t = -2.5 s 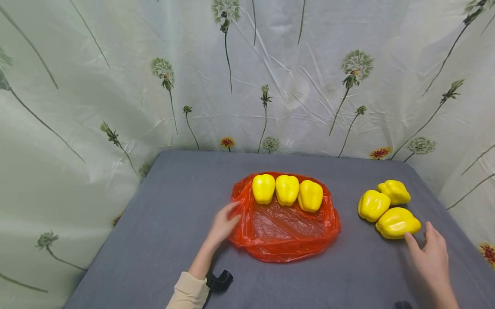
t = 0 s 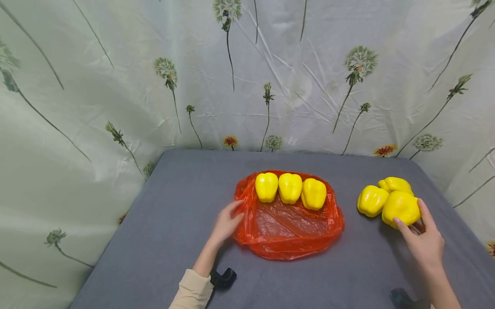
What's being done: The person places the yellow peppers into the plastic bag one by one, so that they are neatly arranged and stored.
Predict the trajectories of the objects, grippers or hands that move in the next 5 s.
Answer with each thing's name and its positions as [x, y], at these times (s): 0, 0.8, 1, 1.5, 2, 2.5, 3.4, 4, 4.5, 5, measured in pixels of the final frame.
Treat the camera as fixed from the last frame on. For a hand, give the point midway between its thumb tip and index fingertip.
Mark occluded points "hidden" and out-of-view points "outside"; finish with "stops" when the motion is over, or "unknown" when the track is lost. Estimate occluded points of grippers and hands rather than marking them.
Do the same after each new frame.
yellow bell pepper: [401, 209] [379, 206] [372, 206] [353, 205] [334, 207] [315, 210] [282, 217] [272, 214] [267, 214] [266, 214]
right hand: [410, 210] [387, 207] [380, 207] [359, 205] [338, 206] [318, 210] [282, 218] [272, 215] [266, 215] [266, 215]

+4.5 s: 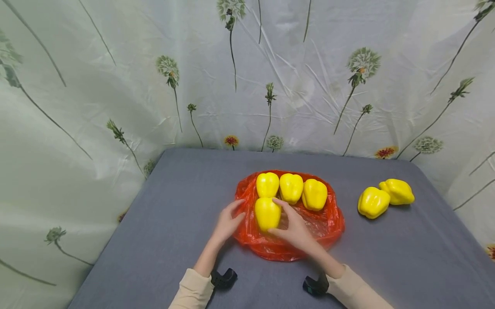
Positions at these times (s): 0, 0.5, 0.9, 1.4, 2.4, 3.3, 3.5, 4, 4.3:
right hand: [267, 216] [267, 215] [267, 215] [275, 218] [312, 202] [351, 189] [358, 187] [377, 186] [385, 187]

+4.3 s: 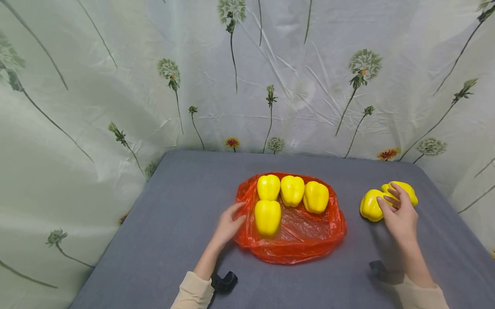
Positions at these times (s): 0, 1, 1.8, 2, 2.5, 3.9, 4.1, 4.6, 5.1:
yellow bell pepper: [374, 205] [374, 205] [375, 203] [374, 204] [372, 204] [366, 199] [364, 199] [362, 198] [359, 198]
right hand: [387, 189] [392, 197] [385, 200] [381, 198] [378, 199] [371, 194] [369, 194] [366, 194] [363, 193]

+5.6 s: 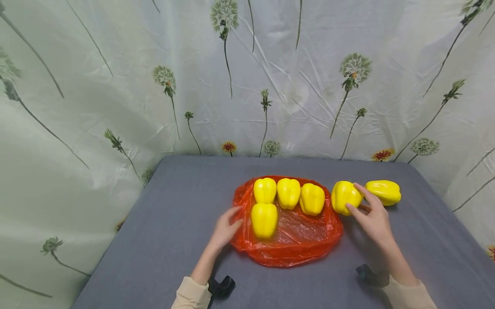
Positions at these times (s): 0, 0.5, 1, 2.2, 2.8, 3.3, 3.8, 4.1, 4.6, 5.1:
yellow bell pepper: [346, 197] [340, 198] [332, 202] [306, 215] [294, 223] [290, 225] stops
right hand: [350, 194] [344, 196] [334, 200] [307, 214] [295, 224] [290, 226] [290, 225] [291, 224] stops

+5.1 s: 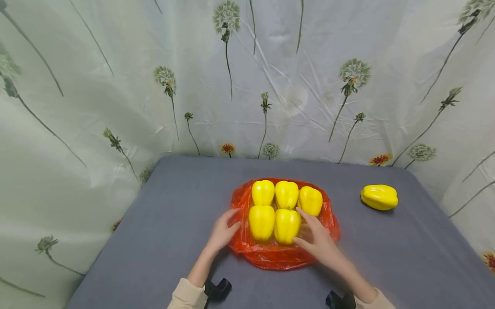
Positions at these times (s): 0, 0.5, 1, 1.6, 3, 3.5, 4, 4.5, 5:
right hand: [292, 225] [298, 221] [311, 212] [330, 202] [376, 197] [386, 201] [390, 205] [389, 196] [391, 188]

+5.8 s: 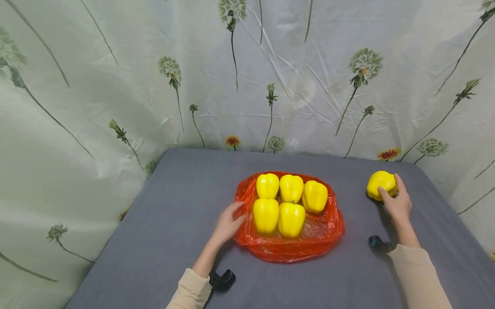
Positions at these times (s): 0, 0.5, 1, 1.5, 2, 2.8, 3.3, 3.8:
yellow bell pepper: [381, 185] [376, 188] [371, 190] [367, 191] [361, 192] [342, 199] [332, 205] [325, 212]
right hand: [391, 181] [386, 184] [380, 186] [376, 188] [368, 191] [348, 200] [337, 206] [330, 213]

